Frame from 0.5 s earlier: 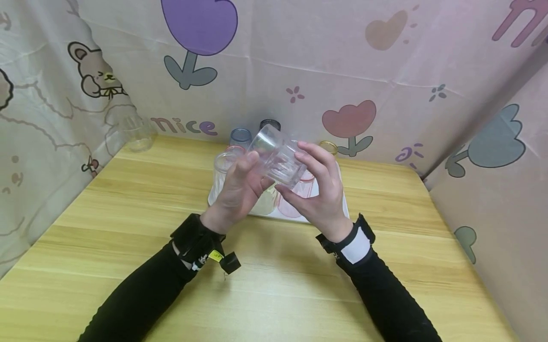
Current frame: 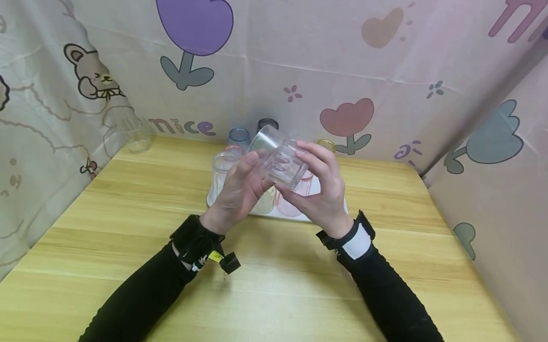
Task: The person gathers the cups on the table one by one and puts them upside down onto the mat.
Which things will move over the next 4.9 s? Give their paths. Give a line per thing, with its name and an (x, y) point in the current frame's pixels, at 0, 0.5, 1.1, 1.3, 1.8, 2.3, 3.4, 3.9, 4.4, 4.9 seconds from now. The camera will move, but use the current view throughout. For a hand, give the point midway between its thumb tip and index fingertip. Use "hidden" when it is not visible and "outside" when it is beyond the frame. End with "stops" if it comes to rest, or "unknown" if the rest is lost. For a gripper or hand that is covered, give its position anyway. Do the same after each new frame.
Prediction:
clear faceted glass: (280, 157) (312, 144) (350, 131) (349, 137) (337, 156) (330, 171) (325, 175) stops
left hand: (269, 148) (260, 145) (208, 124) (200, 133) (208, 165) (215, 177) (215, 176) (169, 138) (120, 127) (126, 128)
right hand: (292, 167) (330, 150) (365, 130) (361, 129) (346, 147) (334, 160) (331, 162) (344, 151) (352, 169) (346, 185)

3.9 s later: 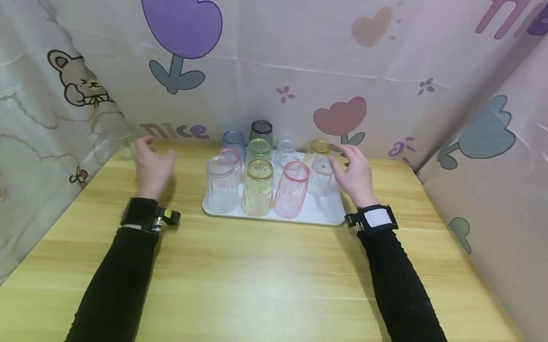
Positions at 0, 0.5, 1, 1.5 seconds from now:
left hand: (161, 143) (109, 133) (116, 134) (119, 132)
right hand: (338, 151) (348, 168) (342, 184) (343, 185)

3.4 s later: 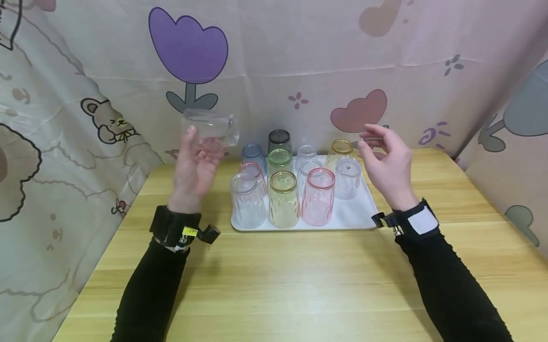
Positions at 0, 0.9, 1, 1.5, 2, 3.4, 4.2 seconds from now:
clear smooth glass: (211, 128) (280, 152) (284, 153) (299, 146) (357, 130) (360, 192) (353, 203)
left hand: (199, 128) (269, 143) (272, 145) (275, 148) (233, 129) (240, 180) (241, 182)
right hand: (369, 133) (302, 156) (302, 156) (322, 145) (377, 120) (362, 178) (356, 197)

